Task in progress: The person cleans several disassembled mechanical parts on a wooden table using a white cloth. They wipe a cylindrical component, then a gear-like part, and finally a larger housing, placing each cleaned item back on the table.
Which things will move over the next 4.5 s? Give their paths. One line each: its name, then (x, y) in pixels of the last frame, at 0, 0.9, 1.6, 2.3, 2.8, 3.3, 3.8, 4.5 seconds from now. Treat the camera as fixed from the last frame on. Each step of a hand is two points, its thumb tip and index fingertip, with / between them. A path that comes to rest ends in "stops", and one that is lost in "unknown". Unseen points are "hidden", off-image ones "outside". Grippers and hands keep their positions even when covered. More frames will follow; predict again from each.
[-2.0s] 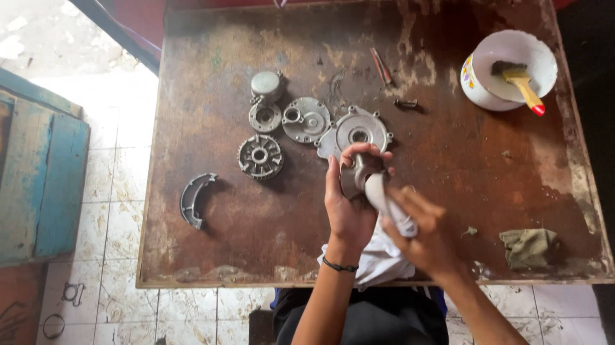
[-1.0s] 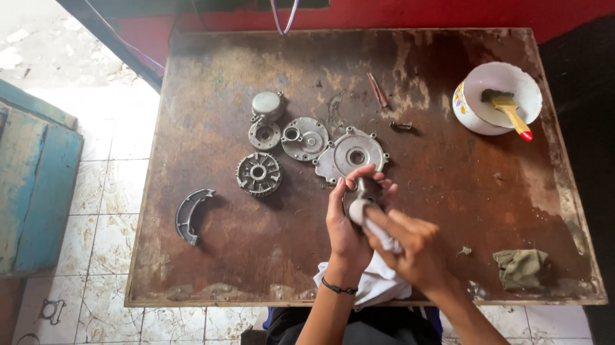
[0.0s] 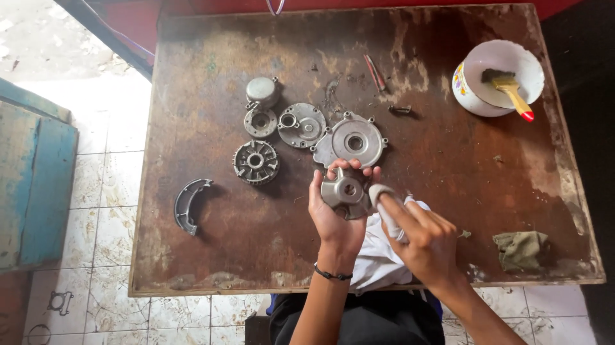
white cloth: (381, 251) (380, 262) (382, 256) (375, 248) (374, 244) (375, 248) (378, 249) (372, 241)
smooth metal ramp plate with center hole: (347, 191) (350, 198) (350, 201) (221, 168) (225, 198) (215, 195) stops
ribbed gear-like pulley: (256, 161) (256, 161) (256, 161) (256, 161) (256, 161) (256, 161) (331, 199) (346, 193)
left hand: (318, 174)/(341, 174) (320, 179)/(342, 179) (319, 181)/(341, 182) (204, 148)/(200, 149) (233, 173)/(230, 168) (276, 184)/(235, 137) (330, 223)/(314, 167) (362, 220)/(337, 175)
right hand: (386, 234)/(379, 206) (381, 236)/(373, 208) (389, 228)/(382, 204) (420, 235)/(417, 218) (415, 231)/(412, 215) (412, 233)/(410, 217) (425, 230)/(423, 213) (346, 208)/(348, 181)

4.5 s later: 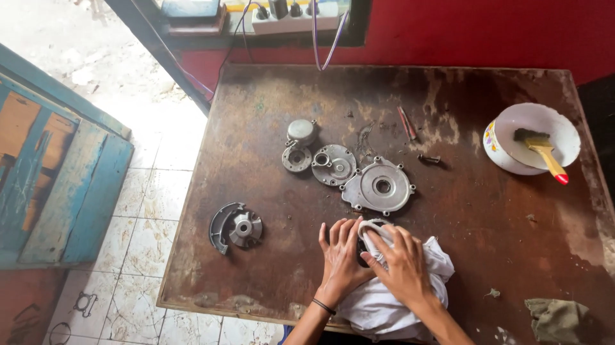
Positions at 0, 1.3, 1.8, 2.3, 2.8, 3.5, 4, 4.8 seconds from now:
ribbed gear-like pulley: (370, 241) (391, 228) (392, 225) (382, 215) (382, 211) (380, 208) stops
left hand: (383, 269)/(360, 221) (390, 256)/(372, 209) (395, 252)/(371, 208) (384, 240)/(358, 200) (380, 233)/(361, 192) stops
right hand: (367, 255)/(371, 228) (397, 258)/(394, 237) (404, 256)/(404, 233) (386, 238)/(398, 216) (387, 247)/(392, 227) (400, 237)/(401, 217) (394, 233)/(395, 209) (399, 227)/(396, 218)

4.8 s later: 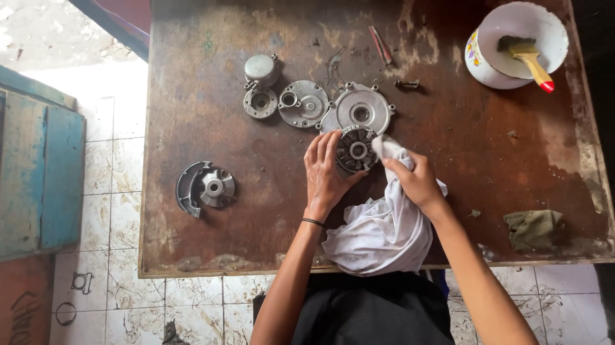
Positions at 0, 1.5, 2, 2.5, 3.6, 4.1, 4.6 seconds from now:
white cloth: (384, 225) (398, 231) (391, 234) (385, 237) (384, 230) stops
ribbed gear-like pulley: (357, 149) (339, 162) (340, 180) (346, 162) (362, 166) (365, 163) (366, 155)
left hand: (363, 174)/(338, 130) (338, 182)/(327, 144) (359, 192)/(369, 173) (345, 193)/(359, 143) (370, 195)/(355, 136) (374, 186)/(352, 127) (376, 183)/(350, 123)
right hand: (385, 166)/(381, 157) (442, 183)/(435, 176) (426, 192)/(421, 192) (424, 201)/(419, 199) (400, 193)/(402, 174) (384, 185)/(382, 160) (384, 194)/(383, 165)

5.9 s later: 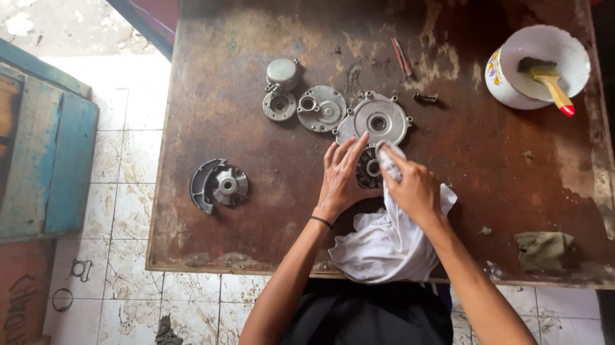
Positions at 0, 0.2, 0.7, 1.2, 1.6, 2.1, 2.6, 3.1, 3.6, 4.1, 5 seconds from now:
white cloth: (389, 238) (385, 236) (388, 230) (389, 233) (393, 225) (396, 220) (387, 227) (382, 219) (380, 226) (385, 225) (390, 226)
ribbed gear-like pulley: (372, 167) (372, 161) (371, 163) (369, 167) (370, 167) (372, 158) (365, 162) (367, 160) (377, 156) (380, 153) (366, 166)
right hand: (376, 172)/(380, 151) (372, 176)/(374, 152) (376, 167)/(374, 148) (373, 176)/(366, 151) (377, 165)/(376, 159) (415, 154)/(400, 153) (371, 166)/(376, 151) (385, 156)/(377, 161) (382, 193)/(375, 159) (384, 188)/(370, 165) (375, 170)/(377, 137)

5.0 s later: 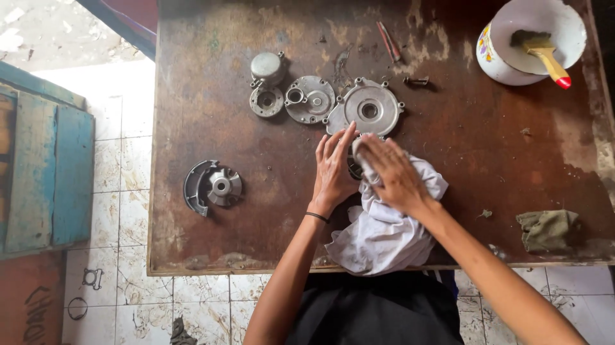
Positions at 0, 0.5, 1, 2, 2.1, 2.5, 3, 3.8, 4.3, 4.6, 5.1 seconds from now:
white cloth: (386, 222) (387, 221) (382, 225) (416, 218) (403, 217) (394, 222) (401, 215) (394, 218) stops
ribbed gear-like pulley: (357, 163) (368, 152) (372, 156) (365, 155) (367, 151) (366, 154) (367, 150) (366, 149) (366, 152) (364, 150) (363, 148)
left hand: (369, 176)/(351, 123) (362, 170)/(351, 124) (371, 175)/(351, 122) (369, 183)/(341, 134) (366, 182)/(336, 137) (363, 184)/(359, 125) stops
right hand: (367, 166)/(365, 133) (356, 172)/(358, 137) (392, 192)/(379, 173) (455, 174)/(474, 155) (424, 178)/(441, 150) (389, 196)/(385, 162) (413, 176)/(413, 165) (385, 184)/(385, 159) (399, 189)/(390, 166) (396, 180)/(394, 160) (393, 176)/(385, 157)

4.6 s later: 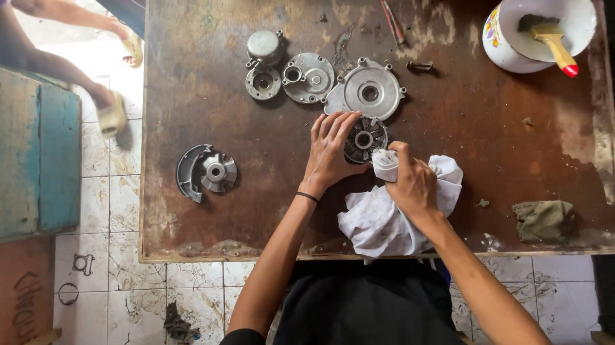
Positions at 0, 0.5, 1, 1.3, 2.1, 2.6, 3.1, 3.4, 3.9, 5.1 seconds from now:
white cloth: (394, 209) (394, 206) (393, 202) (391, 203) (391, 206) (388, 201) (387, 200) (387, 202) (388, 194) (392, 199)
right hand: (395, 171)/(394, 150) (392, 167)/(385, 147) (374, 163)/(366, 143) (380, 158)/(360, 137) (381, 174)/(363, 139) (388, 160)/(374, 130) (376, 146)/(380, 123) (375, 158)/(375, 141) (387, 136)/(391, 122) (398, 145)/(397, 131)

